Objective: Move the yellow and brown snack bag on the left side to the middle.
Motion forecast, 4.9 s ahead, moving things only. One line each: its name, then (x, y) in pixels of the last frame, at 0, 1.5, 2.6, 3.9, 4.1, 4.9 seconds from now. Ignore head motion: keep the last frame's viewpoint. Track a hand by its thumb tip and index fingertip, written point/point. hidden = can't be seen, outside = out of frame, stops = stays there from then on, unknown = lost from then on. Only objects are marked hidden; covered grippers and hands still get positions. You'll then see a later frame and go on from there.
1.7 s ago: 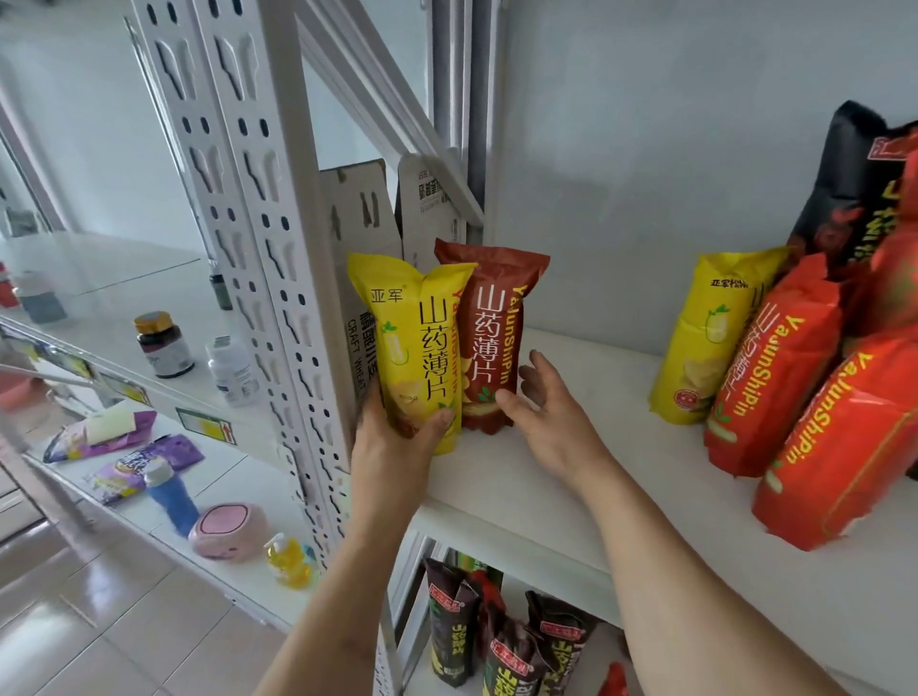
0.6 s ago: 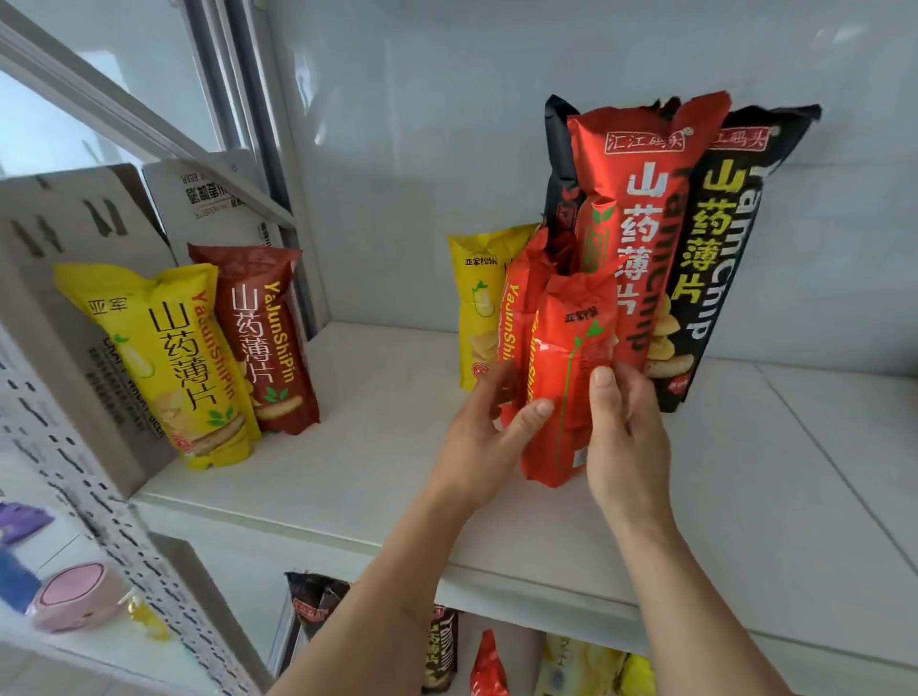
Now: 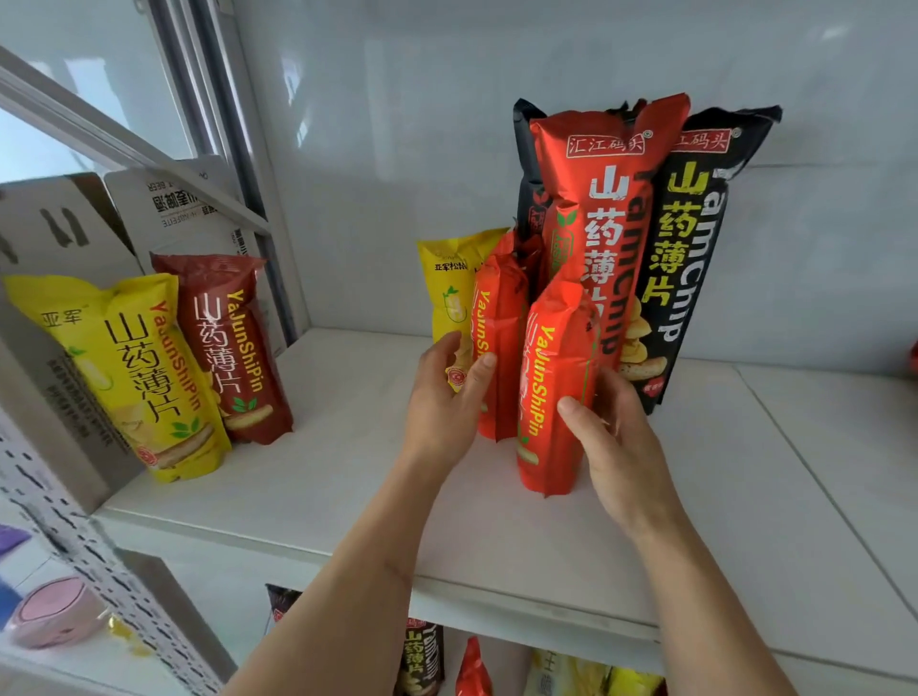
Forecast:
small red yam chip bag: (498, 337) (402, 375) (255, 339) (220, 317) stops
small red yam chip bag: (556, 385) (501, 380) (291, 305) (282, 273) stops
yellow yam chip bag: (452, 299) (452, 299) (452, 299) (449, 307) (431, 303) (399, 322)
brown yam chip bag: hidden (491, 280) (491, 280) (500, 287) (503, 287) (503, 298)
left hand: (492, 353)/(460, 335) (433, 404)/(394, 371) (304, 394)/(228, 369) (468, 338)/(449, 311) (453, 333)/(435, 309) (416, 355)/(402, 332)
right hand: (554, 403)/(571, 362) (491, 416)/(529, 367) (323, 346)/(333, 311) (474, 323)/(533, 307) (479, 320)/(539, 306) (481, 320)/(526, 319)

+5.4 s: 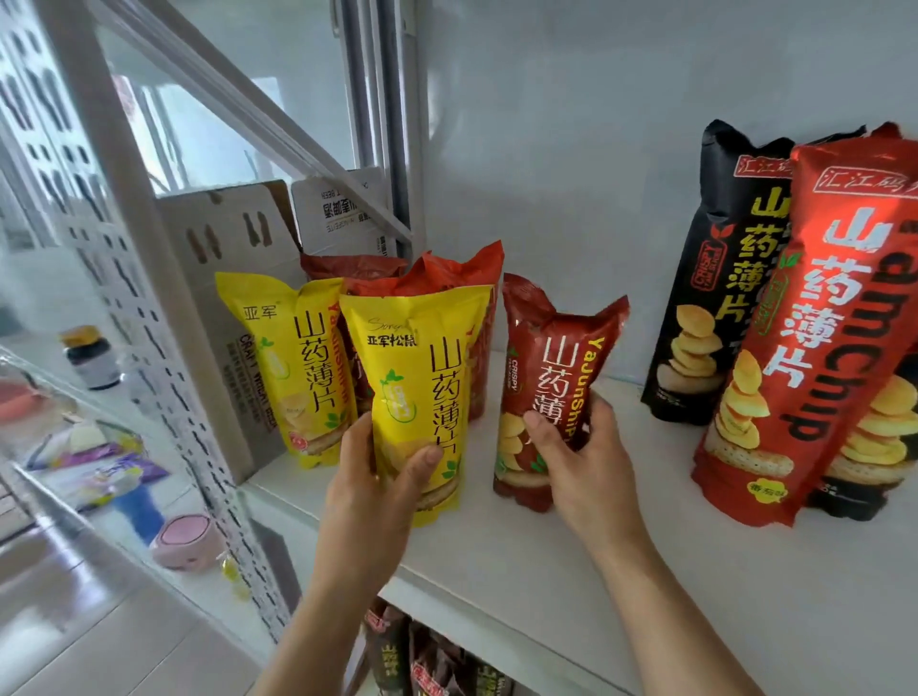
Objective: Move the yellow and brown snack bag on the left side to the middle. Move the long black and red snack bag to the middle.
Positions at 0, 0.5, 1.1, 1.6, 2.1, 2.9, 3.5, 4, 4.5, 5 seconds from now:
yellow yam chip bag: (419, 399) (339, 391) (332, 386) stops
brown yam chip bag: (552, 390) (450, 394) (418, 382) stops
tall red YamChip bag: (815, 330) (815, 330) (815, 330) (815, 330) (849, 341) (816, 336) (797, 344) (917, 365) outside outside
tall black YamChip bag: (882, 431) (882, 431) (882, 431) (882, 431) (882, 431) outside outside (917, 337) stops
left hand: (435, 454)/(396, 409) (364, 436)/(320, 396) (316, 443)/(273, 410) (552, 479)/(553, 452) (818, 458)/(736, 384) (838, 479)/(744, 395) (819, 496)/(714, 410) (817, 542)/(773, 455) (841, 531)/(798, 468) (883, 457)/(774, 372)
right hand: (526, 412)/(556, 384) (431, 437)/(458, 387) (430, 444)/(454, 407) (602, 475)/(611, 452) outside (864, 423)/outside (867, 426)/outside (821, 503)/(894, 442) outside outside

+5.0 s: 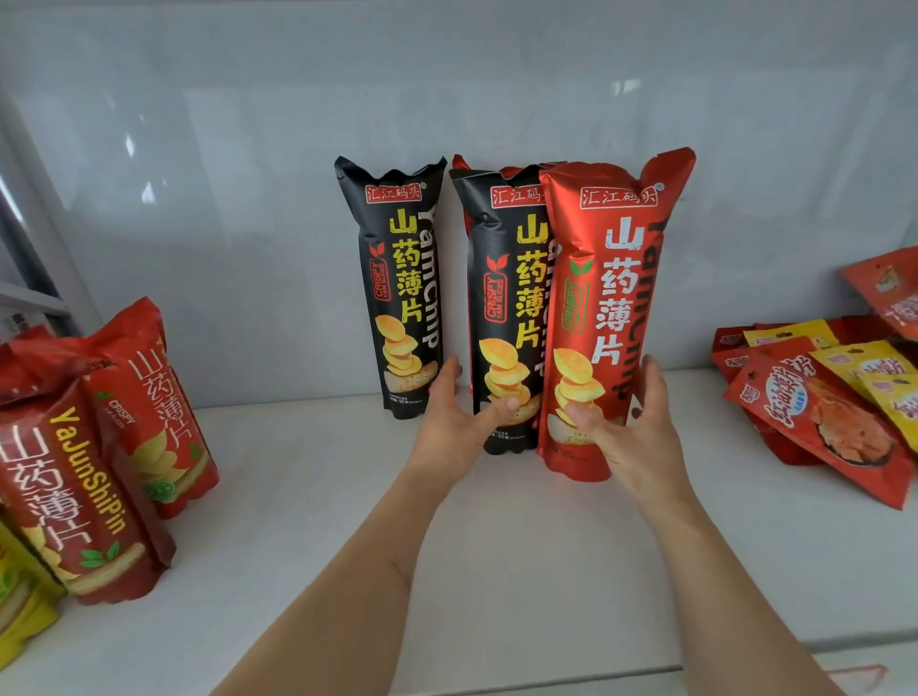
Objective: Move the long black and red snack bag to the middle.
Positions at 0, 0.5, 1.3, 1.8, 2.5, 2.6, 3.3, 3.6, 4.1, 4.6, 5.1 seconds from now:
tall red YamChip bag: (602, 316) (584, 316) (546, 318) (536, 318) (525, 300) (522, 299) (521, 298) (523, 296) (533, 297) (534, 298) (522, 299)
tall black YamChip bag: (509, 309) (489, 313) (403, 312) stops
left hand: (518, 397)/(454, 354) (510, 399)/(477, 363) (423, 393)/(400, 365) (513, 411)/(469, 360) (516, 426)/(491, 399) (517, 423)/(490, 398) (551, 418)/(492, 364) (547, 420)/(496, 362) (556, 418)/(502, 369) (554, 442)/(474, 388) (356, 374)/(354, 375)
right hand: (567, 402)/(619, 351) (551, 416)/(589, 369) (521, 420)/(558, 379) (541, 382)/(565, 349) (520, 319)/(540, 291) (520, 317)/(538, 290) (531, 351)/(528, 310) (535, 339)/(519, 306) (548, 336)/(530, 312) (539, 359)/(552, 333) (435, 426)/(474, 397)

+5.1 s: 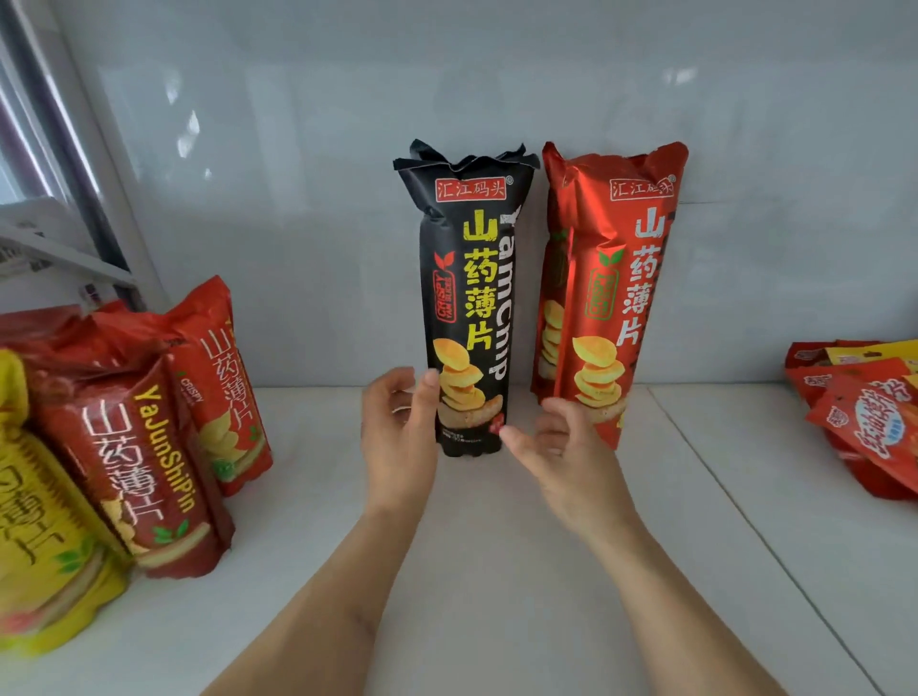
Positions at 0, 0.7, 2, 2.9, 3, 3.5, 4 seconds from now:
tall black YamChip bag: (469, 301) (488, 302) (503, 302) (506, 308) (508, 306) (514, 308) (520, 303)
left hand: (425, 369)/(418, 368) (461, 366)/(454, 353) (475, 363)/(452, 330) (525, 421)/(490, 378) (527, 421)/(492, 379) (523, 431)/(493, 389) (521, 445)/(492, 396)
right hand: (502, 428)/(538, 399) (452, 415)/(510, 360) (466, 425)/(533, 375) (567, 435)/(624, 402) (565, 434)/(615, 404) (554, 435)/(614, 405) (554, 436)/(625, 393)

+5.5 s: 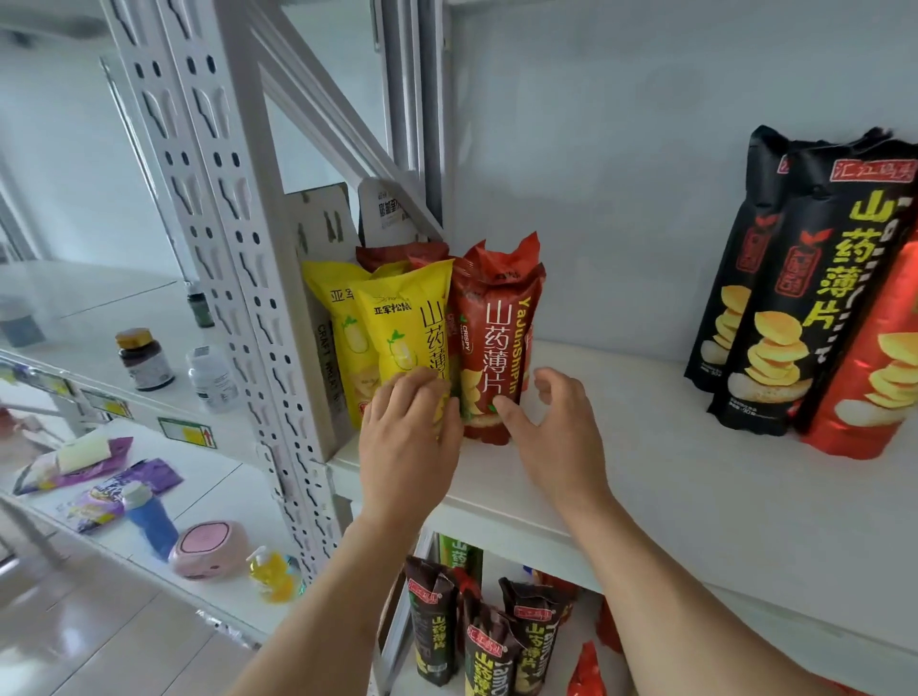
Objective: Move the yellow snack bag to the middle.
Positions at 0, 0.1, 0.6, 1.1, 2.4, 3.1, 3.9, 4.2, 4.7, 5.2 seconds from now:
yellow yam chip bag: (344, 337) (344, 337) (344, 337) (344, 337) (368, 335) (451, 362) (629, 370) (645, 369) (661, 299) (652, 265)
yellow yam chip bag: (409, 344) (409, 344) (418, 358) (408, 367) (467, 397) (601, 421) (715, 425) (701, 421) (684, 403) (667, 354)
left hand: (449, 396)/(441, 385) (429, 385)/(414, 363) (355, 367)/(330, 351) (328, 383)/(337, 367) (397, 356)/(325, 345) (445, 396)/(413, 363) (640, 393)/(631, 376) (705, 439)/(636, 364) (728, 457)/(665, 377) (703, 397)/(663, 349)
right hand: (498, 394)/(530, 368) (478, 397)/(504, 373) (389, 401)/(444, 354) (361, 430)/(412, 377) (431, 473)/(466, 422) (554, 513)/(594, 453) (677, 509)/(725, 458) (653, 506)/(708, 451) (670, 475)/(685, 430) (651, 414)/(669, 388)

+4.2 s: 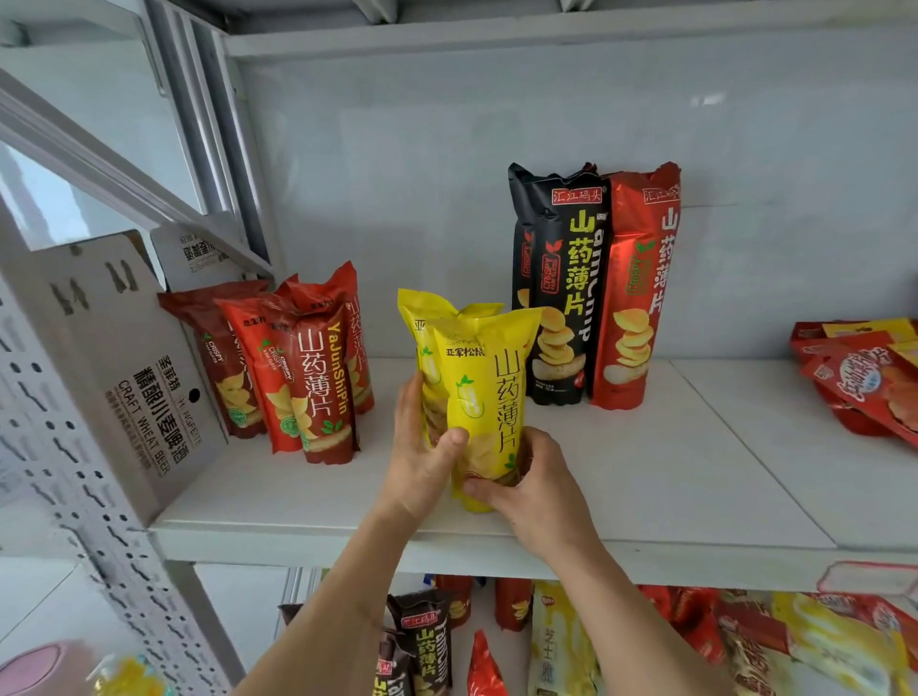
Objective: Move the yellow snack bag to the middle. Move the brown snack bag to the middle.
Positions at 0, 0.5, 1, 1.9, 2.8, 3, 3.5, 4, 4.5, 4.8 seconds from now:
yellow yam chip bag: (427, 370) (442, 310) (447, 281) (457, 266) (451, 285) stops
yellow yam chip bag: (485, 405) (478, 393) (472, 353) (475, 326) stops
left hand: (472, 419)/(432, 368) (502, 429)/(465, 374) (497, 385)/(473, 351) (485, 346)/(475, 326) (482, 362)/(456, 349) (446, 390)/(440, 374) (367, 442)/(367, 445) (239, 400)/(238, 386) (223, 368)/(191, 371) (244, 364)/(222, 362)
right hand: (461, 485)/(506, 429) (477, 456)/(489, 415) (470, 407)/(485, 383) (467, 372)/(489, 351) (482, 386)/(496, 368) (485, 406)/(490, 400) (409, 424)/(408, 418) (275, 431)/(324, 390) stops

